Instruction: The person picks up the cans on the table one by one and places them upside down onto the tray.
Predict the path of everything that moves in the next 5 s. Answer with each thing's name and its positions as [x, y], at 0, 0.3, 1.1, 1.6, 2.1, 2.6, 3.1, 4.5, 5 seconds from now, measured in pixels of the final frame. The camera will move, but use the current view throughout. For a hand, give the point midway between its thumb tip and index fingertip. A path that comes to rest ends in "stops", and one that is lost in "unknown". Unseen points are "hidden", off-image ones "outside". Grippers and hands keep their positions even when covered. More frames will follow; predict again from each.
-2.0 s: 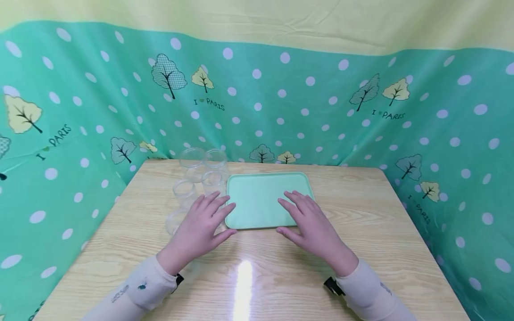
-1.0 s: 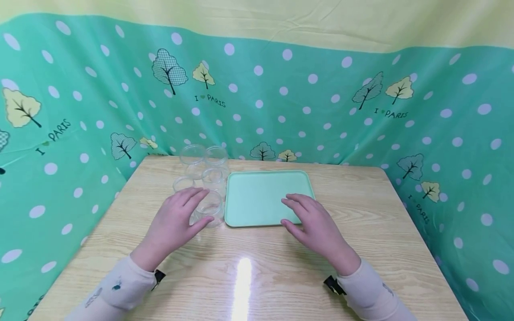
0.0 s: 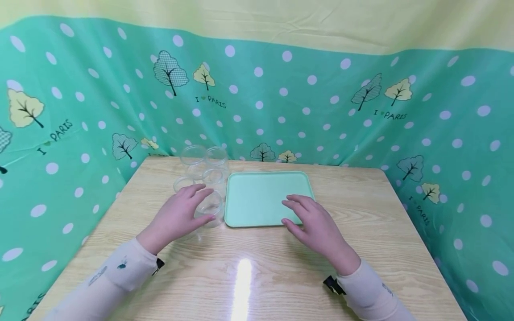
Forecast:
clear plastic jar: [210, 209] [210, 209] [210, 209] [210, 209] [211, 210] [210, 212] [210, 212] [225, 199] [237, 198]
left hand: [209, 204] [214, 207] [219, 210] [218, 211] [214, 210] [211, 212] [209, 210] [219, 205] [228, 205]

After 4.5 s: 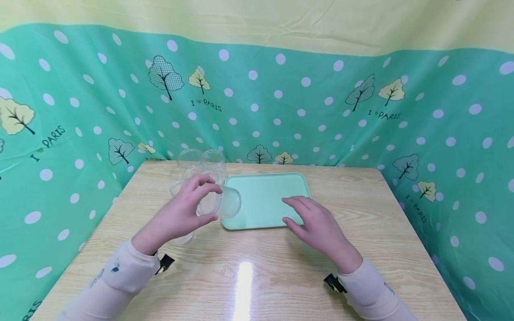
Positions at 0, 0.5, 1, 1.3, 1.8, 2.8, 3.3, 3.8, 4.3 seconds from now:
clear plastic jar: [221, 202] [233, 200] [239, 202] [243, 203] [252, 207] [258, 214] [261, 217] stops
left hand: [215, 207] [224, 207] [228, 209] [232, 212] [239, 213] [242, 218] stops
right hand: [281, 211] [282, 210] [283, 209] [282, 207] [285, 205] [276, 215] [271, 221] stops

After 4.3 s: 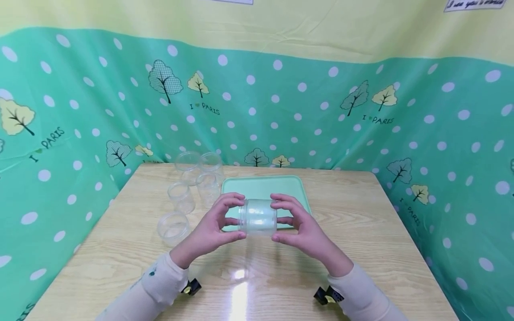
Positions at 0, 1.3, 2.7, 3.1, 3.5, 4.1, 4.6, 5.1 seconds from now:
clear plastic jar: [259, 218] [261, 215] [270, 209] [277, 200] [282, 193] [282, 185] [284, 181] [286, 180]
left hand: [242, 221] [242, 218] [240, 222] [242, 225] [246, 235] [246, 238] [246, 241] [248, 243]
right hand: [269, 223] [271, 219] [275, 210] [276, 203] [279, 195] [279, 181] [280, 174] [282, 175]

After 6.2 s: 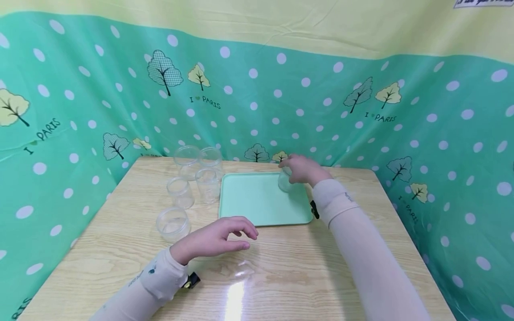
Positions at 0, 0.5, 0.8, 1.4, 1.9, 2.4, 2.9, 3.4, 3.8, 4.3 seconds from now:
left hand: [249, 245] [249, 249] [249, 250] [248, 250] [248, 250] [248, 246] [246, 241] [244, 236] [240, 234] [240, 232]
right hand: [283, 174] [282, 175] [282, 174] [281, 173] [278, 168] [273, 163] [273, 170] [269, 188] [269, 205] [268, 216]

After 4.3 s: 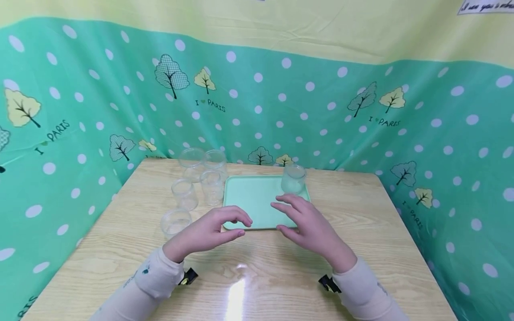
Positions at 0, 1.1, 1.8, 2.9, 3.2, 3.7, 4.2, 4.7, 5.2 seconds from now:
clear plastic jar: [177, 226] [177, 226] [177, 226] [177, 226] [177, 226] [180, 226] [181, 226] [183, 224] [188, 219]
left hand: [244, 233] [244, 235] [228, 234] [189, 221] [186, 225] [180, 231] [177, 231] [179, 228] [184, 223]
right hand: [272, 218] [269, 225] [268, 229] stops

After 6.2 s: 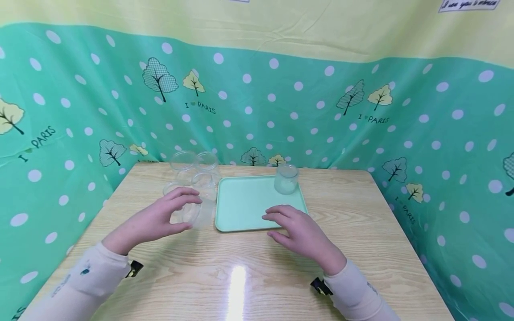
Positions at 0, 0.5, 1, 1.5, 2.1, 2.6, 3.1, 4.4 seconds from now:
clear plastic jar: [197, 212] [207, 212] [218, 212] [224, 214] [228, 215] [230, 213] [232, 212] [246, 219]
left hand: [192, 216] [201, 215] [211, 217] [216, 217] [220, 217] [221, 216] [223, 215] [234, 223]

